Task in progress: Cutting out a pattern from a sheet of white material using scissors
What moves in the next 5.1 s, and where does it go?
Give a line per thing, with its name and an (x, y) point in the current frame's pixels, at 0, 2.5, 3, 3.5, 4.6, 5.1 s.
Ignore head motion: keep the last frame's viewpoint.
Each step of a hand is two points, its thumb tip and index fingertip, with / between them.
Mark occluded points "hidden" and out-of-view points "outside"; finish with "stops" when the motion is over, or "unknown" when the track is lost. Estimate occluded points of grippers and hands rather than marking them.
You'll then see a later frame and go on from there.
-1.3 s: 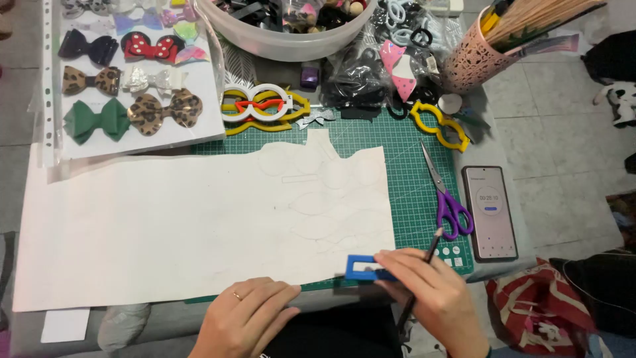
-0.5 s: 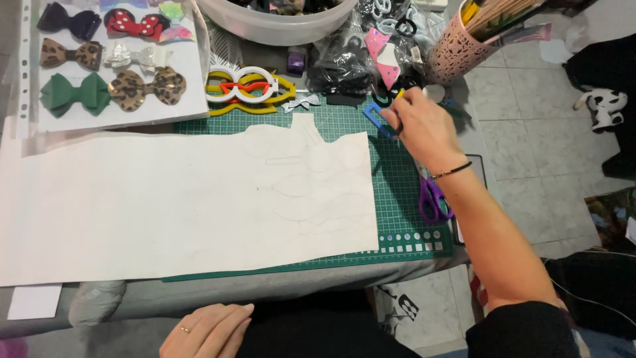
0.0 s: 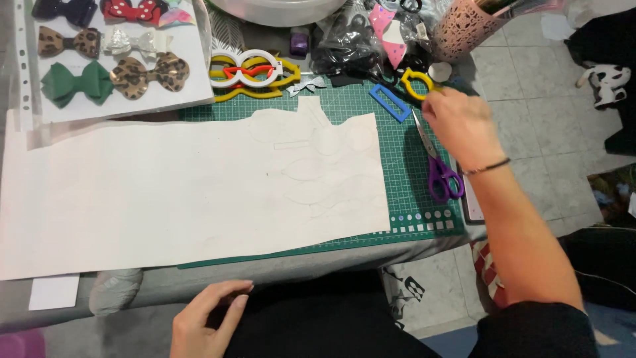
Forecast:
purple-handled scissors: (437, 164) (437, 229) (294, 299) (358, 305) (363, 204) (373, 210)
large white sheet with glittery side: (194, 191) (162, 138) (281, 122) (254, 167) (265, 155) (254, 153)
right hand: (429, 108)/(432, 112) (398, 260)/(414, 247) (272, 331)/(293, 322) (357, 337)/(364, 313) (359, 230)/(353, 220) (378, 227)/(392, 234)

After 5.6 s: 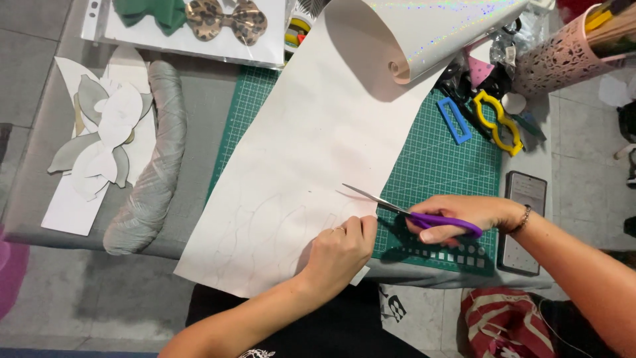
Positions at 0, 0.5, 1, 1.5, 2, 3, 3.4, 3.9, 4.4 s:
purple-handled scissors: (412, 214) (407, 202) (398, 187) (392, 185) (381, 182) (365, 213) (355, 217) (345, 222) (335, 221)
left hand: (351, 227)/(355, 230) (352, 225)/(356, 237) (350, 223)/(353, 232) (346, 224)/(355, 231) (349, 223)/(356, 231) (369, 228)/(361, 239) (373, 237)/(363, 244) (387, 246)/(363, 259) (368, 261)/(353, 266)
right hand: (416, 242)/(429, 239) (428, 224)/(430, 220) (425, 205)/(423, 206) (417, 199)/(416, 203) (414, 198)/(409, 195) (385, 237)/(376, 239) (370, 245)/(376, 240) (353, 248)/(367, 245) (342, 248)/(360, 238)

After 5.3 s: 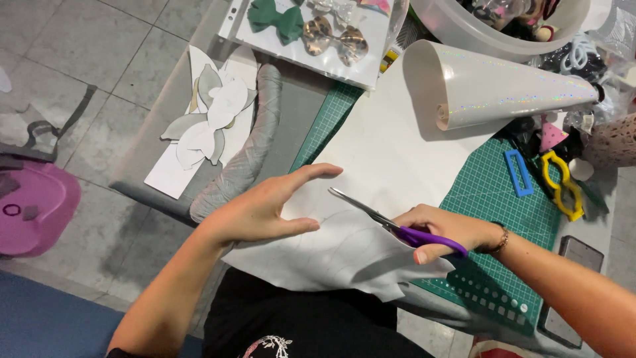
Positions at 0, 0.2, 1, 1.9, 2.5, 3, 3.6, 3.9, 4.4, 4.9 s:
purple-handled scissors: (399, 229) (401, 225) (420, 214) (406, 233) (399, 266) (399, 293) (370, 318) (363, 331) (355, 327) (359, 327)
large white sheet with glittery side: (397, 154) (399, 154) (420, 148) (426, 154) (423, 158) (418, 170) (421, 179) (426, 179) (433, 188) (434, 190)
left hand: (313, 225)/(336, 168) (317, 227)/(343, 169) (336, 226)/(379, 178) (336, 247)/(383, 179) (353, 239)/(344, 154) (335, 251)/(328, 258) (348, 273)/(328, 293) (349, 252)/(326, 260) (358, 258)/(331, 275) (361, 270)/(343, 286)
right hand: (410, 261)/(414, 247) (419, 259)/(413, 245) (453, 257)/(443, 235) (437, 279)/(425, 257) (405, 309)/(393, 289) (388, 332)/(386, 307) (353, 339)/(352, 323) (340, 337)/(350, 329) (336, 335)/(330, 317) (353, 327)/(337, 288)

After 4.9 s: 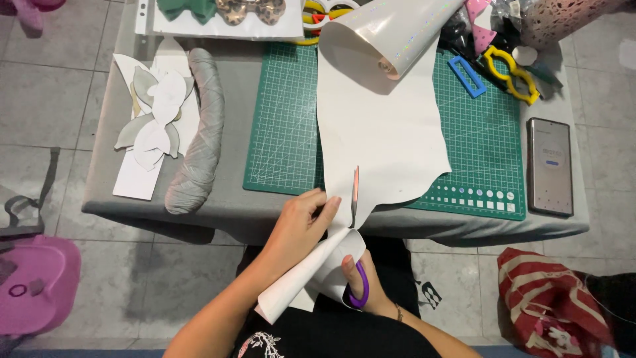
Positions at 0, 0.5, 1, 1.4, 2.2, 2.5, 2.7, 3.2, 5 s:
purple-handled scissors: (357, 257) (356, 232) (359, 221) (364, 211) (371, 170) (366, 169) (356, 172) (353, 167) (446, 58)
large white sheet with glittery side: (381, 104) (378, 106) (373, 103) (371, 104) (363, 101) (361, 98) (361, 98) (356, 80) hidden
small white piece with traced patterns: hidden hidden hidden hidden hidden hidden hidden (310, 270) (403, 139)
left hand: (339, 202)/(328, 223) (335, 204)/(333, 227) (329, 190)/(340, 209) (331, 194)/(343, 214) (329, 195)/(336, 200) (325, 194)/(331, 203) (323, 199)/(327, 210) (334, 197)/(318, 218) unknown
right hand: (349, 255)/(330, 233) (350, 248)/(334, 245) (354, 246)/(355, 249) (360, 230)/(367, 238) (386, 193)/(390, 194) (386, 196)/(392, 186) (377, 197)/(385, 186) (378, 212)/(369, 193) (418, 91)/(435, 77)

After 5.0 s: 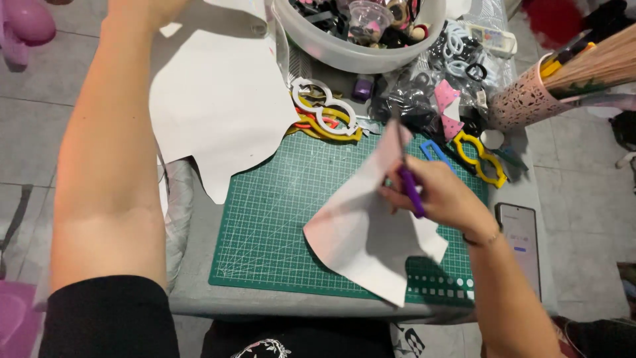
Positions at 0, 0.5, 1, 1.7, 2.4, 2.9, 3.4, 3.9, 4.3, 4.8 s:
purple-handled scissors: (406, 171) (429, 177) (484, 254) (415, 284) (406, 276) outside (386, 329) stops
small white piece with traced patterns: (371, 229) (361, 220) (361, 220) (361, 220) (372, 222) (396, 220) (397, 230) stops
right hand: (381, 199)/(396, 187) (402, 205)/(415, 188) (451, 266)/(466, 259) (387, 297)/(404, 285) (388, 291)/(404, 285) outside outside/(364, 343) outside/(364, 344) outside/(364, 343) outside/(369, 349)

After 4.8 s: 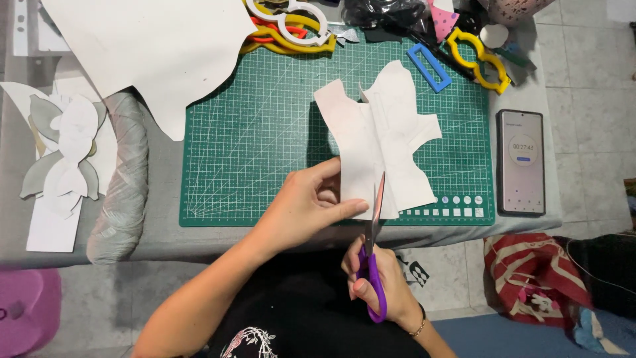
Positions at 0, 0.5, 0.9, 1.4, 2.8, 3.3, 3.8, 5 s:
purple-handled scissors: (370, 251) (371, 251) (370, 252) (372, 251) (384, 242) (385, 239) (385, 235) (385, 226)
small white piece with traced patterns: (379, 145) (377, 150) (375, 150) (371, 158) (371, 162) (369, 161) (363, 153) (354, 148)
left hand: (364, 207)/(367, 178) (359, 215)/(356, 190) (356, 216)/(352, 192) (352, 218)/(341, 196) (351, 216)/(349, 185) (345, 211)/(344, 183) (349, 213)/(333, 191) (336, 204)/(322, 181)
right hand: (357, 284)/(356, 272) (363, 287)/(355, 273) (360, 285)/(359, 277) (369, 291)/(361, 277) (390, 282)/(398, 272) (389, 280)/(402, 270) (382, 280)/(405, 262) (390, 272)/(398, 258)

